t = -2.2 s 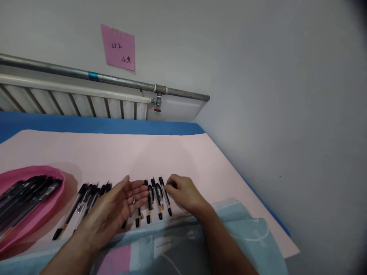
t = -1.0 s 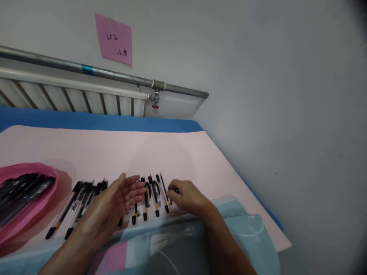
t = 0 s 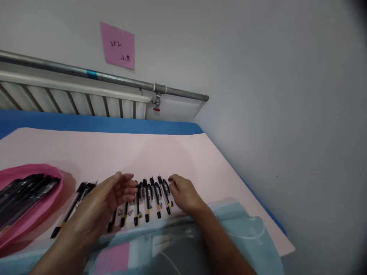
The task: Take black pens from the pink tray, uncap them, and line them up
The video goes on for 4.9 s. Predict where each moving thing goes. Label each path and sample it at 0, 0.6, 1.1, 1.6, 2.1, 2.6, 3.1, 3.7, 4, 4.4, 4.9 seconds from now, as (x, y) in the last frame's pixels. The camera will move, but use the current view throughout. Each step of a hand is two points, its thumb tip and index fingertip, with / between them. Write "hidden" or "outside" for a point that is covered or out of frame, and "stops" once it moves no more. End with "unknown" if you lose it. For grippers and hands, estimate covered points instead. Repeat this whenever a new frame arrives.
black pen: hidden hidden hidden (29, 176) (149, 192) (143, 202) (148, 200) (141, 207) (141, 209) (139, 209) (143, 208)
clear and black pen cap: hidden hidden hidden (39, 166) (155, 182) (179, 178) (163, 182) hidden hidden hidden hidden
small silver pen tip cone: hidden hidden hidden hidden hidden (156, 188) (146, 182) (135, 174) (128, 176) stops
left hand: (125, 174)/(134, 176) (41, 181)/(30, 183) unknown
right hand: (174, 183)/(168, 181) (171, 180)/(168, 180) (171, 181)/(167, 182) (172, 181)/(167, 181) (160, 183)/(154, 183) (183, 168)/(182, 168) (154, 185)/(156, 189) (139, 209)/(138, 214) (142, 211)/(135, 218) (139, 213)/(140, 219) (144, 209)/(138, 215)

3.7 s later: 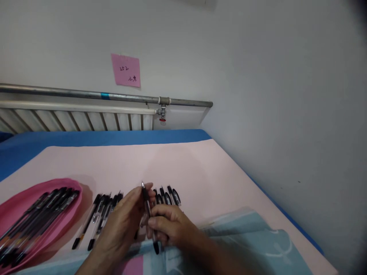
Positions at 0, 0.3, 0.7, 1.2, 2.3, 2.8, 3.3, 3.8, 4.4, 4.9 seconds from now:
small silver pen tip cone: (143, 185) (137, 187) (136, 190) (138, 188) hidden (139, 190) hidden hidden (138, 191) hidden
left hand: (144, 190)/(150, 189) (137, 190)/(142, 188) (137, 190)/(140, 191) (139, 190)/(143, 186) (140, 192)/(143, 191) (137, 188)/(144, 186) (139, 190)/(141, 191) (138, 188)/(138, 197) (135, 186)/(145, 187) (126, 182)/(125, 186)

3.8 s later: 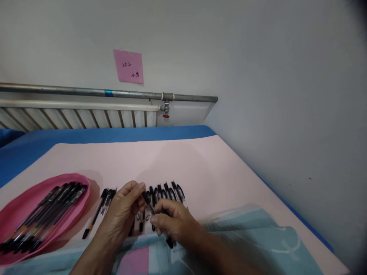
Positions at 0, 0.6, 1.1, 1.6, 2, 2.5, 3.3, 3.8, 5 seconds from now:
black pen: (158, 218) (158, 216) (155, 218) (158, 216) (156, 228) (166, 208) (182, 192) (195, 191) (188, 199)
thin black ink refill: hidden hidden hidden (147, 190) (127, 193) (159, 206) (177, 178) (189, 185) (190, 190)
left hand: (143, 183)/(143, 192) (140, 181)/(150, 183) (131, 177)/(130, 181) (146, 185)/(149, 187) (117, 173)/(115, 176) (144, 183)/(143, 186) (152, 187)/(153, 192) (152, 188)/(154, 192) (155, 191)/(155, 194)
right hand: (152, 217)/(156, 221) (153, 215)/(156, 219) (151, 220)/(154, 221) (153, 214)/(156, 218) (151, 229)/(154, 228) (161, 202)/(164, 205) (178, 190)/(178, 190) (194, 190)/(194, 191) (196, 194)/(194, 195)

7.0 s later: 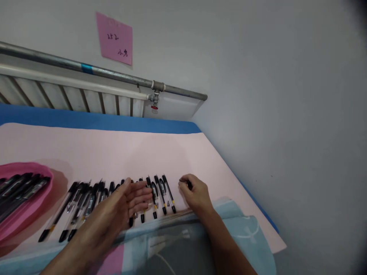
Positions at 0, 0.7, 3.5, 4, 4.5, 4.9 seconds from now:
black pen: hidden hidden hidden (93, 184) (136, 191) (136, 195)
clear and black pen cap: (189, 185) (186, 204) (170, 187) stops
clear and black pen cap: hidden hidden hidden (102, 161) (148, 180) (151, 178)
right hand: (181, 182)/(178, 182) (182, 205)/(178, 206) (177, 188)/(174, 187) (176, 182)/(173, 181) (151, 169)/(148, 175) (150, 175)/(149, 186)

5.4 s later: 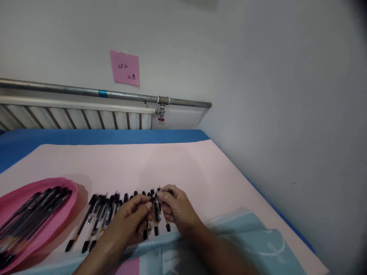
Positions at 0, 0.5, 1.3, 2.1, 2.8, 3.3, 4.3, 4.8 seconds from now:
black pen: (146, 208) (142, 214) (140, 225) (142, 219) (141, 223) (142, 221) (148, 206) (147, 207)
clear and black pen cap: (170, 192) (155, 215) (152, 221) (155, 216) (153, 218) (153, 218) (158, 208) (159, 210)
small silver pen tip cone: hidden (141, 182) hidden (129, 189) hidden hidden hidden hidden
left hand: (154, 202)/(153, 204) (139, 190)/(143, 189) (130, 187)/(133, 190) (129, 188)/(134, 185) (131, 186)/(131, 193) (129, 187)/(130, 190) (139, 194)/(143, 190) (140, 194)/(144, 191)
right hand: (158, 192)/(162, 195) (140, 223)/(141, 225) (140, 228)/(141, 234) (141, 223)/(143, 225) (139, 225)/(141, 228) (140, 225)/(142, 226) (145, 211)/(147, 213) (144, 213)/(146, 215)

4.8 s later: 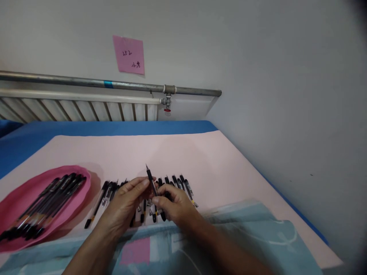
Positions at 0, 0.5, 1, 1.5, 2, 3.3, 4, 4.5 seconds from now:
black pen: (156, 194) (154, 211) (152, 205) (145, 208) (164, 219) (194, 192) stops
clear and black pen cap: (167, 196) hidden hidden hidden (173, 189) (205, 182) stops
thin black ink refill: (147, 167) (165, 183) (177, 181) (173, 196) (173, 225) (199, 191) (195, 191) (195, 191)
left hand: (149, 181)/(153, 178) (164, 192)/(163, 203) (165, 198)/(163, 207) (156, 190)/(156, 191) (165, 200)/(161, 208) (151, 187)/(152, 192) (142, 202)/(144, 205) (148, 200)/(145, 205)
right hand: (153, 199)/(155, 201) (167, 181)/(165, 181) (191, 164)/(193, 168) (182, 171)/(184, 174) (159, 192)/(161, 191) (199, 182)/(195, 182) stops

